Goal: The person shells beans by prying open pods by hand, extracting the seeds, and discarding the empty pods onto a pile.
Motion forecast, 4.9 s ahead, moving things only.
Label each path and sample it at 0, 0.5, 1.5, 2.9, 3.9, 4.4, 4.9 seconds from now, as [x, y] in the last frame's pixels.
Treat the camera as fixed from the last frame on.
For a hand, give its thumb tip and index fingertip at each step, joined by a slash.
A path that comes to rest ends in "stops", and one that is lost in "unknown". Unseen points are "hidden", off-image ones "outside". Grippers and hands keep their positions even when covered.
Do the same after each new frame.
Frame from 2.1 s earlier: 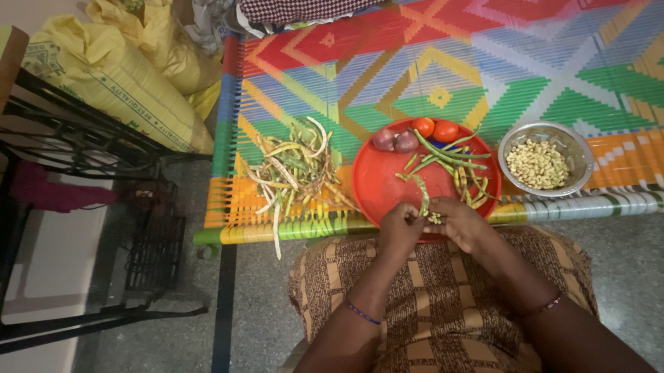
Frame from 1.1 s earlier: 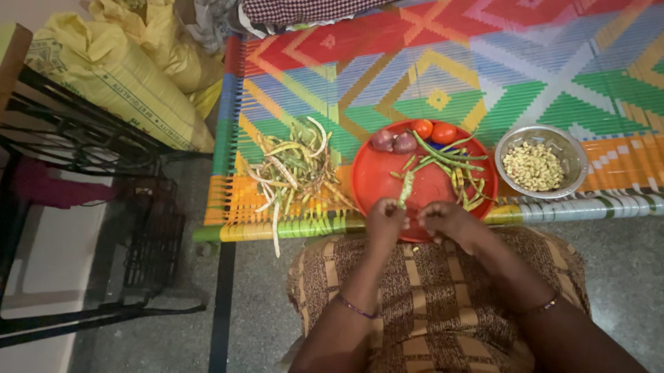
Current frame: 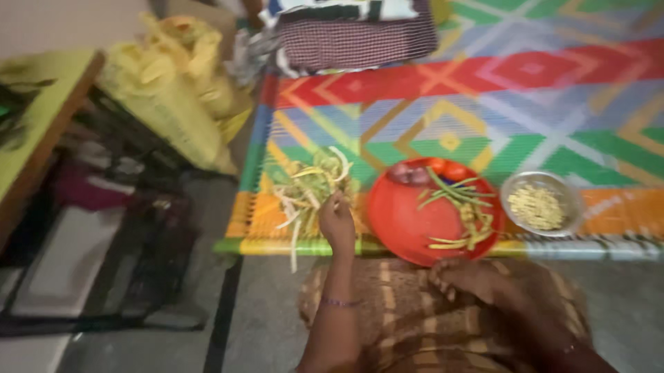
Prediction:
tan dry bean pod: hidden hidden [429, 229] [432, 243] [432, 244] [425, 248] [425, 243]
left hand: [343, 199]/[341, 194] [404, 215]/[405, 209] [423, 224]/[428, 224] [436, 235]/[437, 226] [430, 234]/[433, 234] [426, 236]/[425, 237] [419, 235]/[421, 236]
right hand: [442, 282]/[439, 285] [525, 208]/[528, 203] [440, 251]/[452, 253] [441, 233]/[441, 232] [443, 227]/[439, 227] [438, 229]/[431, 233] [431, 235]/[427, 233]

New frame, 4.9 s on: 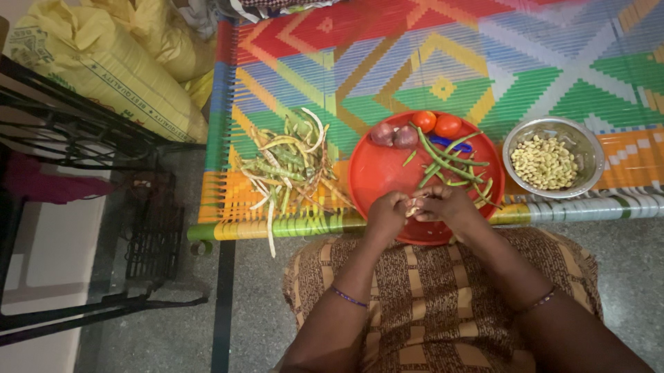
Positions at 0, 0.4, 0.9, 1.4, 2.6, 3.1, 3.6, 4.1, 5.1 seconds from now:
tan dry bean pod: [413, 209] [415, 199] [421, 196] [421, 195] [416, 191] [419, 189] [422, 187] [419, 197] [386, 174]
handful of pale bean seeds: hidden hidden hidden hidden hidden hidden [431, 209] [442, 203] [464, 193]
left hand: [406, 202]/[409, 201] [404, 197]/[405, 195] [411, 198]/[410, 197] [413, 204]/[414, 204] [410, 199]/[412, 199] [413, 203]/[415, 203] [411, 199]/[414, 200] [406, 200]/[413, 197] [382, 185]/[388, 186]
right hand: [420, 200]/[415, 197] [416, 204]/[413, 197] [417, 197]/[422, 199] [420, 197]/[423, 193] [419, 196]/[417, 198] [423, 197]/[424, 200] [425, 192]/[421, 194] [424, 193]/[421, 193] [467, 173]/[452, 187]

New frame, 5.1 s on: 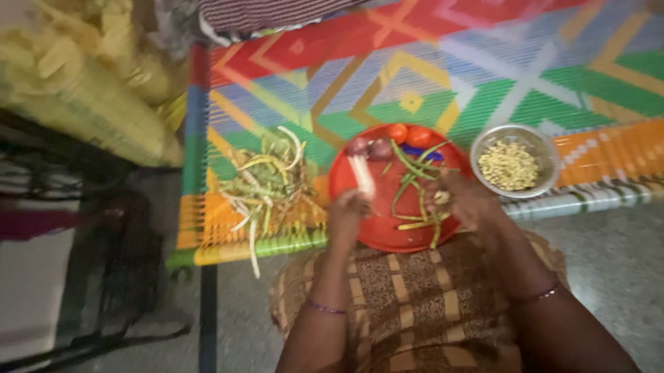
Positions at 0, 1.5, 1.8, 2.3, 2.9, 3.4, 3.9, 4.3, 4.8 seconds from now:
tan dry bean pod: [364, 182] [270, 185] stops
yellowish bean pod: hidden [410, 197] [409, 188] [400, 195] [403, 199] [402, 211] [399, 224] [398, 227] [398, 230]
left hand: [361, 193]/[368, 194] [410, 201]/[413, 191] [403, 203]/[404, 193] [400, 203]/[397, 200] [396, 207]/[398, 199] [400, 205]/[404, 207] [401, 209]/[406, 212] [400, 210]/[406, 215] [401, 216]/[404, 220]
right hand: [442, 177]/[430, 192] [422, 198]/[413, 191] [417, 190]/[412, 185] [412, 197]/[409, 193] [412, 201]/[410, 202] [409, 204]/[407, 204] [406, 205]/[409, 203] [405, 209]/[399, 204] [405, 205]/[402, 202]

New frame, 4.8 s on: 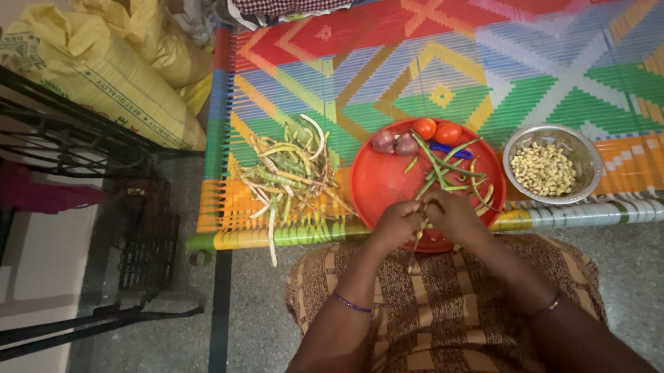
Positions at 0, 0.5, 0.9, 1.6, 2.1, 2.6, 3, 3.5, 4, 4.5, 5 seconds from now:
yellowish bean pod: [419, 231] [419, 222] [418, 220] [411, 202] [423, 194] [428, 192] [401, 192] [401, 182] [404, 183] [419, 174] [423, 176]
left hand: [423, 216]/[426, 220] [422, 211]/[427, 215] [421, 209]/[425, 212] [404, 192]/[409, 192] [416, 204]/[419, 204] [415, 204]/[417, 205] [397, 196]/[403, 198] [403, 197]/[406, 197] [408, 198]/[411, 199] [416, 210]/[418, 194] [411, 207]/[416, 197]
right hand: [428, 206]/[424, 202] [430, 194]/[424, 205] [436, 189]/[434, 193] [421, 202]/[421, 201] [426, 199]/[427, 197] [422, 202]/[422, 197] [434, 201]/[427, 191] [420, 214]/[422, 211] [422, 210]/[420, 210] [425, 205]/[426, 201] [423, 205]/[423, 205]

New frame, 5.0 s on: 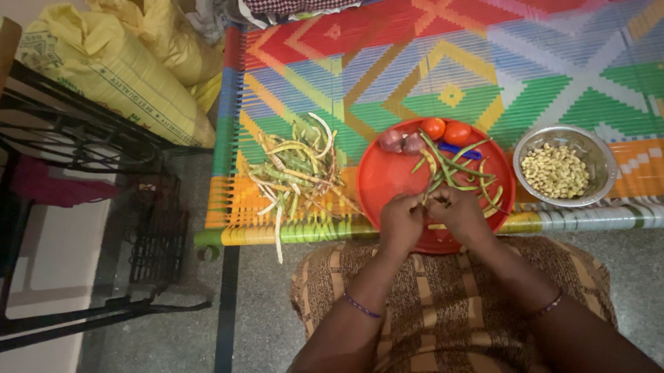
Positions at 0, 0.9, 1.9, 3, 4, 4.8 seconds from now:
yellowish bean pod: [431, 174] [461, 176] hidden hidden hidden hidden
long green bean pod: [438, 156] [438, 156] [438, 156] [443, 189] [436, 223] [434, 229]
left hand: [418, 206]/[423, 195] [424, 206]/[429, 200] [385, 177]/[384, 169] [440, 201]/[437, 196] [439, 209]/[435, 215] [435, 210]/[434, 207]
right hand: [430, 204]/[430, 204] [441, 198]/[435, 196] [460, 184]/[466, 184] [454, 187]/[448, 185] [443, 203]/[439, 204] [441, 207]/[442, 206]

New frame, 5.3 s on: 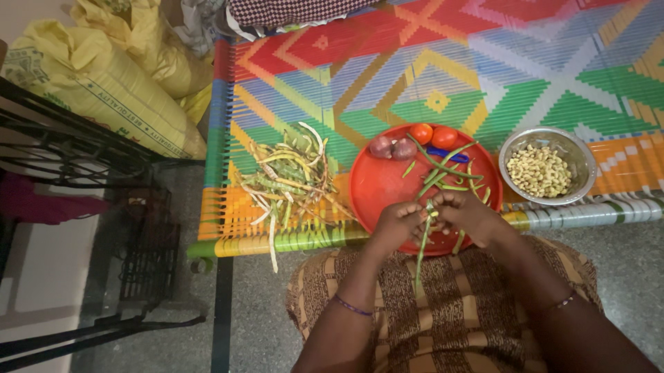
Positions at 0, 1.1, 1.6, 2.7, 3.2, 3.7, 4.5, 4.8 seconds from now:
long green bean pod: [423, 242] [416, 236] [415, 230] [417, 219] [418, 213] [414, 207] stops
left hand: [423, 211]/[428, 217] [420, 210]/[418, 217] [413, 208]/[420, 217] [406, 203]/[412, 203] [411, 208]/[414, 211] [413, 209]/[412, 207] [416, 219]/[414, 219] [416, 214]/[417, 217]
right hand: [434, 212]/[431, 211] [425, 207]/[423, 206] [426, 209]/[423, 200] [419, 211]/[418, 211] [423, 206]/[424, 203] [417, 206]/[417, 207] [421, 212]/[421, 201] [417, 212]/[422, 202]

